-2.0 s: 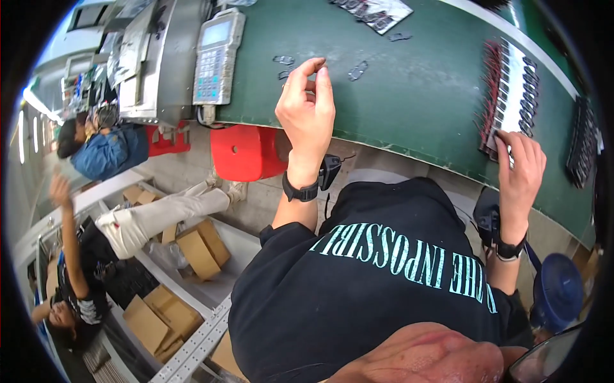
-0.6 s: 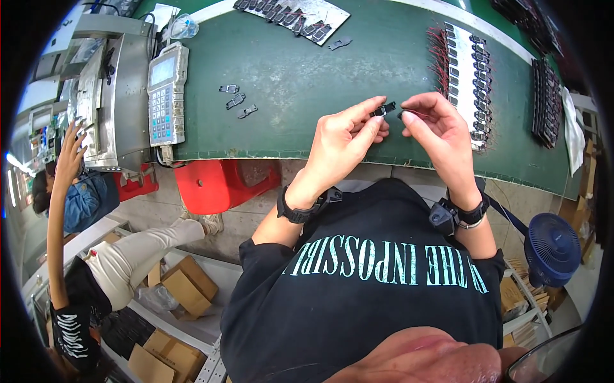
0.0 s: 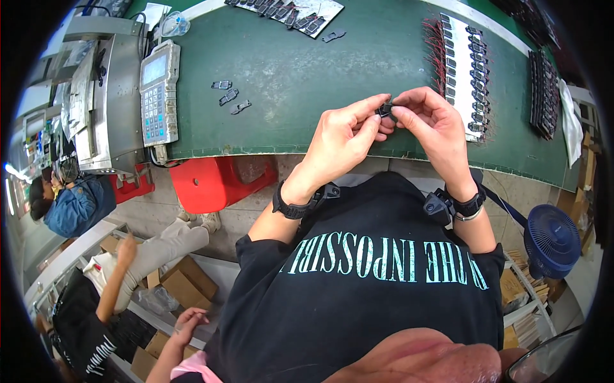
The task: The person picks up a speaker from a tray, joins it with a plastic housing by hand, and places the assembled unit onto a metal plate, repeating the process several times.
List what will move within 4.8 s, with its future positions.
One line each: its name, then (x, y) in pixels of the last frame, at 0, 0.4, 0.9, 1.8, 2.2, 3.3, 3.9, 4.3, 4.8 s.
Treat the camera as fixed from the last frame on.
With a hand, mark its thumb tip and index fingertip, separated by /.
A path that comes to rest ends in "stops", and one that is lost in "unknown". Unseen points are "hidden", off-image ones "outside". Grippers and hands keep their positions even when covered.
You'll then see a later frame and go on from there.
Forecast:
black plastic housing: (384, 109) (388, 115) (402, 125) (449, 120) stops
black plastic housing: (240, 107) (240, 107) (240, 107) (240, 107) (240, 107) hidden hidden (336, 100) (334, 98)
small wired speaker: (387, 110) (388, 115) (403, 125) (449, 120) stops
small wired speaker: hidden hidden hidden hidden hidden hidden (420, 131) (457, 120) (496, 137)
left hand: (376, 116)/(385, 96) (381, 119)/(388, 106) (395, 126)/(393, 118) (439, 117)/(432, 114) (430, 116)/(421, 111) (254, 60)/(247, 54) (341, 92)/(302, 58) (330, 105)/(334, 90) (327, 104)/(325, 97)
right hand: (399, 112)/(396, 103) (403, 115)/(401, 108) (408, 124)/(406, 115) (492, 117)/(493, 105) (458, 109)/(459, 100) (468, 126)/(469, 109) (423, 136)/(417, 119) (461, 126)/(460, 110) (499, 140)/(500, 126)

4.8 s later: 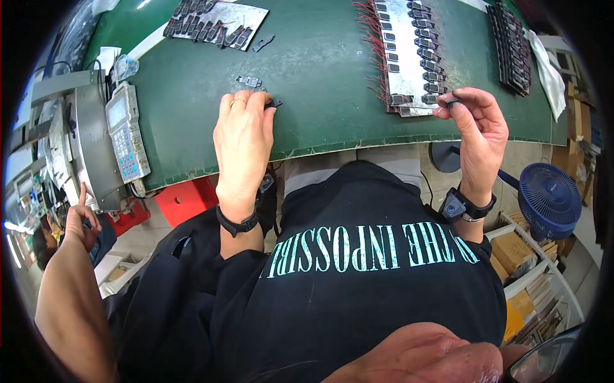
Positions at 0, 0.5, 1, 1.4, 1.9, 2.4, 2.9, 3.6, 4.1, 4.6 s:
black plastic housing: (272, 103) (321, 91) (369, 83) (350, 90) (363, 99) (354, 96) (360, 103) (363, 104) (370, 102) (396, 81)
small wired speaker: (452, 102) (411, 87) (377, 78) (358, 90) (363, 98) (354, 96) (360, 103) (363, 104) (370, 102) (394, 79)
left hand: (269, 110)/(263, 104) (360, 105)/(360, 94) (355, 93)/(349, 63) (335, 97)/(331, 62) (355, 113)/(360, 85) (356, 108)/(352, 84) (360, 113)/(354, 94) (363, 116)/(360, 96) (364, 115)/(362, 97) (357, 96)/(353, 74)
right hand: (456, 105)/(454, 89) (426, 95)/(420, 89) (386, 79)/(381, 74) (372, 87)/(363, 76) (379, 107)/(373, 96) (371, 97)/(368, 88) (372, 102)/(371, 94) (377, 106)/(374, 97) (376, 106)/(374, 92) (410, 91)/(406, 78)

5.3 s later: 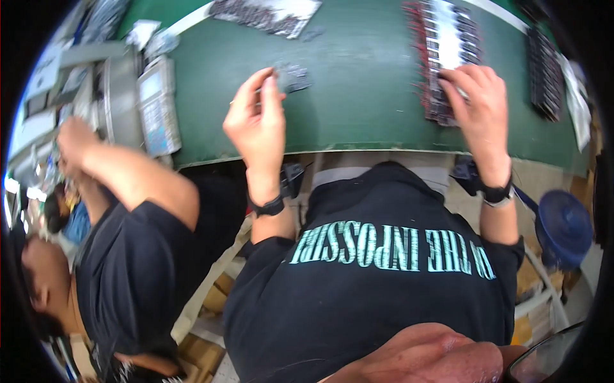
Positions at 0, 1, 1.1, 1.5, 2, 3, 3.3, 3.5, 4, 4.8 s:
black plastic housing: (298, 84) (346, 75) (362, 82) (394, 95) (389, 92) (384, 95) (396, 78) (396, 78) (394, 81) (390, 85)
small wired speaker: hidden (425, 102) (423, 99) (410, 89) (406, 99) (402, 101) (410, 96) (449, 93) (451, 118) (414, 99)
left hand: (275, 81)/(274, 73) (351, 86)/(351, 75) (358, 92)/(358, 80) (374, 112)/(377, 98) (379, 110)/(378, 95) (377, 109)/(380, 94) (361, 97)/(364, 84) (368, 90)/(370, 82) (374, 94)/(390, 82) (378, 95)/(382, 79)
right hand: (455, 86)/(453, 75) (431, 104)/(422, 92) (428, 100)/(416, 89) (418, 91)/(408, 81) (410, 98)/(403, 85) (409, 102)/(402, 89) (416, 97)/(408, 85) (450, 94)/(439, 82) (459, 113)/(452, 102) (424, 102)/(419, 90)

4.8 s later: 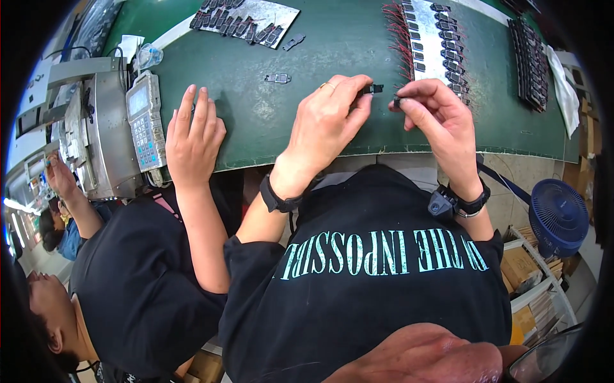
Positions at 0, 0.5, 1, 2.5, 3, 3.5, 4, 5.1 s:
black plastic housing: (372, 89) (384, 98) (382, 104) (407, 111) (423, 87) stops
black plastic housing: (278, 79) (278, 79) (278, 79) (278, 79) (278, 79) (278, 79) hidden (378, 107)
small wired speaker: (397, 101) (399, 99) (383, 104) (408, 111) (421, 87) stops
small wired speaker: (419, 67) (419, 67) (419, 67) hidden hidden hidden hidden (379, 107)
left hand: (362, 100)/(365, 84) (374, 111)/(379, 88) (376, 118)/(376, 96) (387, 123)/(382, 87) (337, 102)/(331, 78) (273, 87)/(272, 79) (286, 84)/(290, 77) (368, 118)/(362, 77)
right hand: (408, 103)/(401, 92) (408, 101)/(405, 90) (397, 107)/(393, 98) (423, 114)/(421, 106) (434, 88)/(432, 79) (431, 69)/(431, 61) (442, 76)/(437, 58) (399, 113)/(391, 105)

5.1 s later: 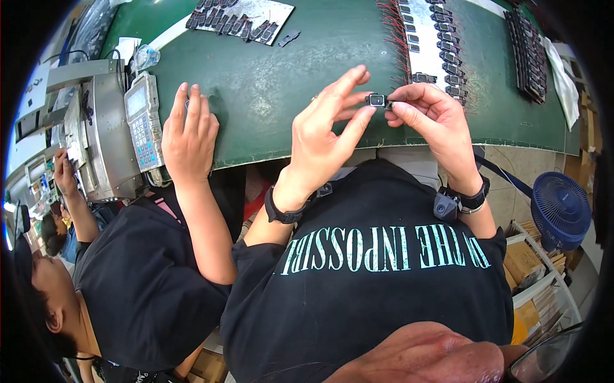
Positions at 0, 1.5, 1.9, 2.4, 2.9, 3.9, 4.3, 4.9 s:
black plastic housing: (377, 100) (374, 101) (375, 97) (377, 99) (384, 103) (390, 106) (413, 97) (423, 80)
small wired speaker: (378, 100) (374, 101) (375, 97) (377, 99) (384, 103) (389, 106) (412, 97) (420, 80)
left hand: (368, 111)/(360, 69) (366, 108)/(365, 94) (365, 103)/(367, 94) (368, 104)/(372, 97) (375, 107)/(379, 100) (385, 108)/(381, 105) (388, 105)/(384, 99) (389, 103)/(389, 97)
right hand: (399, 106)/(391, 98) (392, 106)/(388, 95) (389, 106)/(388, 99) (390, 103)/(389, 94) (394, 106)/(389, 90) (398, 107)/(388, 82) (425, 96)/(421, 71) (427, 85)/(423, 63)

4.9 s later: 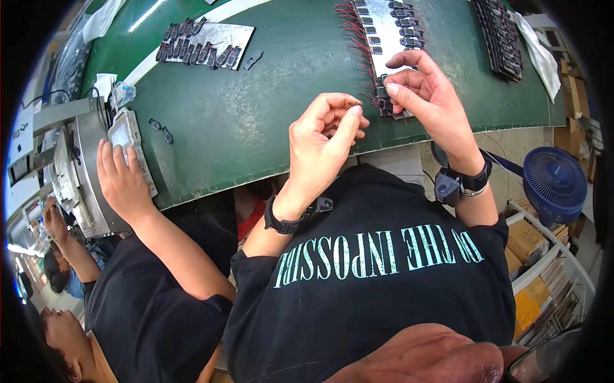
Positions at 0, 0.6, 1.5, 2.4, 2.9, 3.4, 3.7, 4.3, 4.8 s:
black plastic housing: (387, 81) (385, 71) hidden (397, 71) stops
black plastic housing: (167, 136) (167, 136) hidden (277, 105) (345, 106) (353, 113) (359, 110) (391, 60) hidden
small wired speaker: (385, 81) (383, 71) hidden (394, 71) stops
small wired speaker: (376, 51) (376, 51) hidden (386, 103) (349, 103) (354, 111) (361, 108) (388, 61) hidden
left hand: (355, 111)/(355, 104) (335, 113)/(335, 106) (241, 113)/(195, 98) (285, 114)/(275, 99) (340, 117)/(339, 95) (345, 121)/(347, 101) (351, 121)/(352, 103) (316, 116)/(317, 102) (288, 96)/(276, 96)
right hand: (391, 86)/(385, 63) (397, 67)/(395, 60) (405, 56)/(404, 45) (397, 104)/(388, 94) (362, 102)/(357, 95) (363, 109)/(358, 99) (364, 114)/(357, 91) (405, 61)/(402, 55) (395, 41)/(394, 33)

